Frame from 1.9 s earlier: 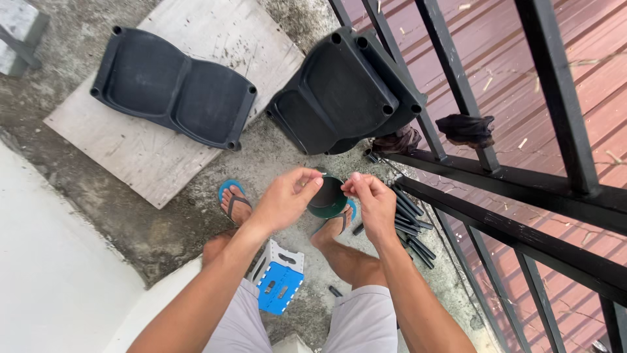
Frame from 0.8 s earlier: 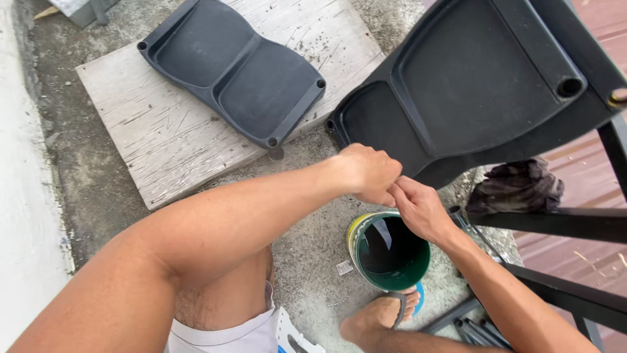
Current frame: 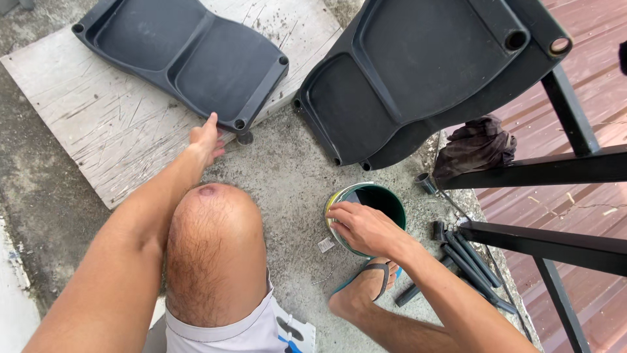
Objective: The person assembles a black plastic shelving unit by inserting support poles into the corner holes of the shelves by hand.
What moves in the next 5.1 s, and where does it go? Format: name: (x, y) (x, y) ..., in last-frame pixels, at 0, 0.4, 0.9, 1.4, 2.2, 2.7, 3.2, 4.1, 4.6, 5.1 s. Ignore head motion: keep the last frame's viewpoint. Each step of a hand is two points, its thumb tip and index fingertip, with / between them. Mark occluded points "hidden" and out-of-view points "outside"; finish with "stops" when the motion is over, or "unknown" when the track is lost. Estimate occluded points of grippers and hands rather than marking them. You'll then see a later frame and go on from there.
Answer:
black plastic shelf with flared feet: (184, 54) (183, 36) (176, 20) (205, 22) (297, 28) (443, 159) (408, 199) (451, 220) (343, 214) (340, 217)
short flared black plastic foot: hidden hidden hidden hidden hidden hidden hidden (382, 234) (417, 167) (388, 131)
left hand: (215, 114)/(216, 128) (223, 89)/(229, 101) (175, 26)/(190, 39) unknown
right hand: (334, 228)/(329, 218) (312, 199)/(310, 192) (318, 199)/(315, 186) (318, 186)/(317, 169) (300, 175)/(316, 127) (328, 204)/(338, 181) (313, 213)/(340, 188) (380, 230)/(385, 232) (408, 179)/(430, 164) (382, 143)/(395, 114)

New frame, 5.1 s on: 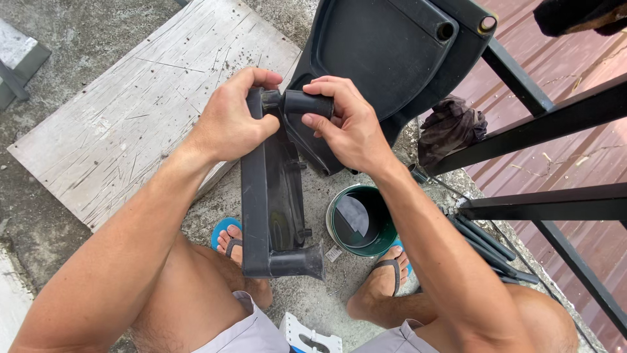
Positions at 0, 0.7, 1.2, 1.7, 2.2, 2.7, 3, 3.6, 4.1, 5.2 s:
black plastic shelf with flared feet: (271, 186) (287, 181) (291, 187) (287, 190) (285, 199) (281, 221) (290, 220) (278, 205) (276, 181) (246, 241)
short flared black plastic foot: (309, 103) (321, 97) (325, 96) (320, 100) (326, 112) (336, 139) (339, 135) (339, 130) (326, 100) (232, 145)
left hand: (269, 122)/(275, 84) (299, 130)/(283, 63) (306, 134)/(291, 66) (305, 134)/(295, 64) (307, 145)/(296, 67) (310, 166)/(312, 77) (316, 163)/(314, 77) (316, 153)/(279, 68) (299, 122)/(288, 47) (200, 118)/(187, 139)
right hand: (308, 116)/(310, 86) (323, 114)/(319, 85) (321, 113)/(315, 87) (317, 113)/(313, 89) (470, 34)/(405, 15) (391, 44)/(329, 55) (378, 42)/(324, 61) (333, 89)/(299, 105) (359, 59)/(356, 31) (285, 321)/(364, 298)

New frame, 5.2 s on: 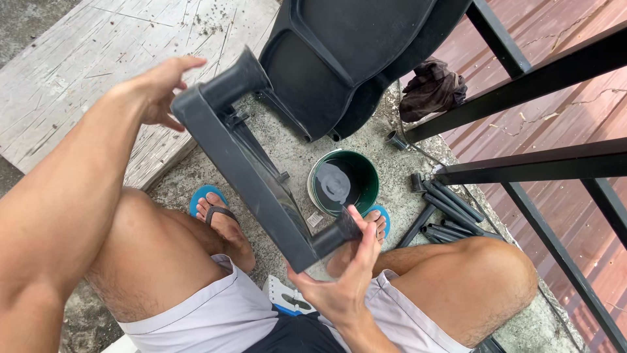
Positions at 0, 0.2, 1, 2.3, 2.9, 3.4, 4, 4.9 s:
black plastic shelf with flared feet: (250, 181) (242, 220) (211, 101) (308, 113) (315, 74) (312, 71) (290, 114) (300, 84)
short flared black plastic foot: (236, 80) (223, 151) (269, 258) (323, 192) (329, 158) (329, 150) (310, 190) (299, 199)
short flared black plastic foot: (397, 141) (397, 141) (397, 141) (397, 141) (382, 145) (376, 150) (390, 147) (365, 79)
left hand: (200, 56)/(183, 83) (234, 102)/(217, 123) (145, 39)/outside (293, 81)/(306, 58) (331, 81)/(339, 48) (328, 73)/(335, 39) (296, 62)/(309, 28) (314, 83)/(326, 34)
right hand: (290, 254)/(371, 224) (290, 297)/(367, 275) (295, 231)/(302, 188) (361, 134)/(369, 127) (373, 162)/(389, 144) (370, 150)/(383, 143) (380, 136)/(389, 140) (379, 86)/(366, 43)

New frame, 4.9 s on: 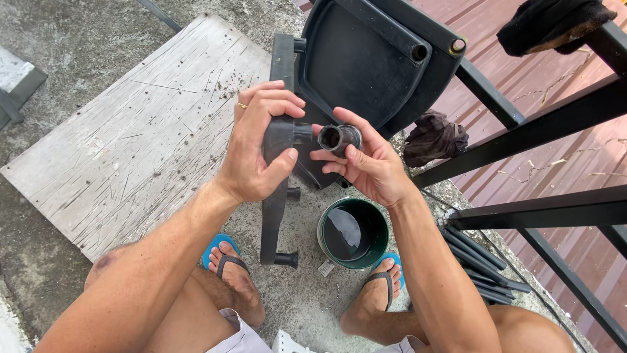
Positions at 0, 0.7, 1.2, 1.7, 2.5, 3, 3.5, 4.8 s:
black plastic shelf with flared feet: (277, 157) (274, 152) (273, 149) (272, 149) (265, 162) (276, 168) (276, 179) (296, 214)
short flared black plastic foot: (286, 260) (286, 257) (279, 257) (277, 253) (275, 262) (267, 269) (291, 271) (314, 240)
short flared black plastic foot: (339, 139) (333, 135) (328, 128) (324, 131) (312, 148) (320, 178) (303, 236) (343, 290)
short flared black plastic foot: (420, 222) (420, 222) (420, 222) (420, 222) (420, 222) (420, 222) (420, 222) (405, 224)
left hand: (290, 154)/(293, 115) (286, 148)/(289, 110) (287, 153)/(288, 114) (293, 155)/(286, 111) (281, 159)/(296, 120) (310, 195)/(305, 119) (254, 87)/(253, 83) (318, 136)/(318, 127)
right hand: (351, 145)/(336, 109) (339, 148)/(337, 111) (328, 148)/(334, 99) (319, 147)/(332, 91) (526, 95)/(457, 43) (366, 109)/(315, 84) (281, 231)/(286, 230) (400, 233)/(416, 229)

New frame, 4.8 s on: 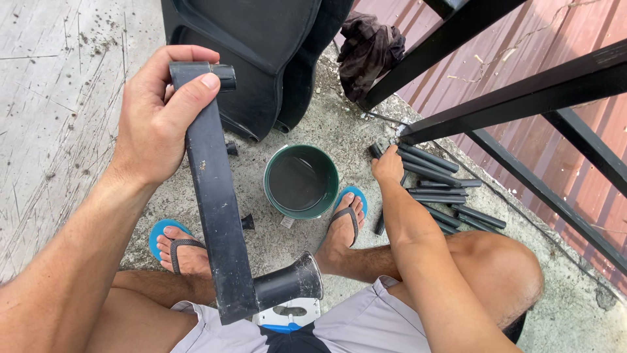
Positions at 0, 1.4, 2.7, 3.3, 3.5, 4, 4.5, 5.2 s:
black plastic shelf with flared feet: (214, 196) (213, 251) (210, 254) (232, 230) (239, 235) (253, 241) (270, 213) (258, 164)
short flared black plastic foot: (289, 282) (284, 346) (276, 352) (320, 312) hidden hidden hidden hidden
short flared black plastic foot: (376, 151) (279, 106) (280, 111) (270, 94) (283, 102) (298, 105) (320, 94) outside
left hand: (210, 79)/(212, 63) (189, 103)/(220, 60) (208, 123)/(231, 66) (208, 94)/(233, 75) (221, 91)/(246, 87) (255, 123)/(271, 95) (243, 123)/(244, 95) (218, 78)/(145, 3)
right hand: (374, 161)/(390, 153) (261, 123)/(272, 92) (310, 32)/(259, 22) (238, 212)/(272, 144) (225, 282)/(277, 174) (303, 268)/(309, 184) (311, 260)/(326, 186) (348, 176)/(365, 113)

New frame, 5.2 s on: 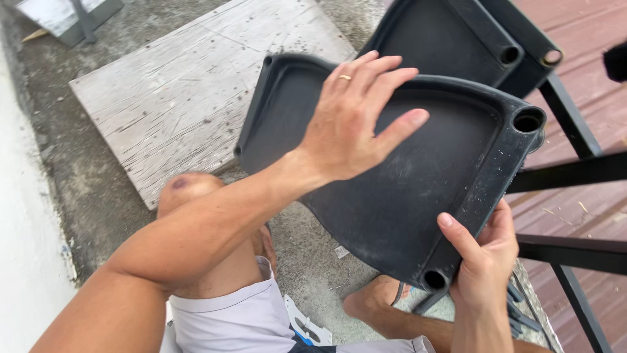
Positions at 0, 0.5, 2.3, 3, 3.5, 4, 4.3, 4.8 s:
black plastic shelf with flared feet: (377, 181) (190, 83) hidden hidden hidden hidden hidden hidden
short flared black plastic foot: (534, 140) (297, 98) hidden hidden hidden hidden hidden hidden
black plastic shelf: (441, 44) (384, 67) outside outside outside outside outside outside
left hand: (417, 120)/(404, 72) (412, 151)/(405, 119) unknown
right hand: (442, 218)/(470, 187) (263, 113)/(272, 106) outside outside outside outside outside outside

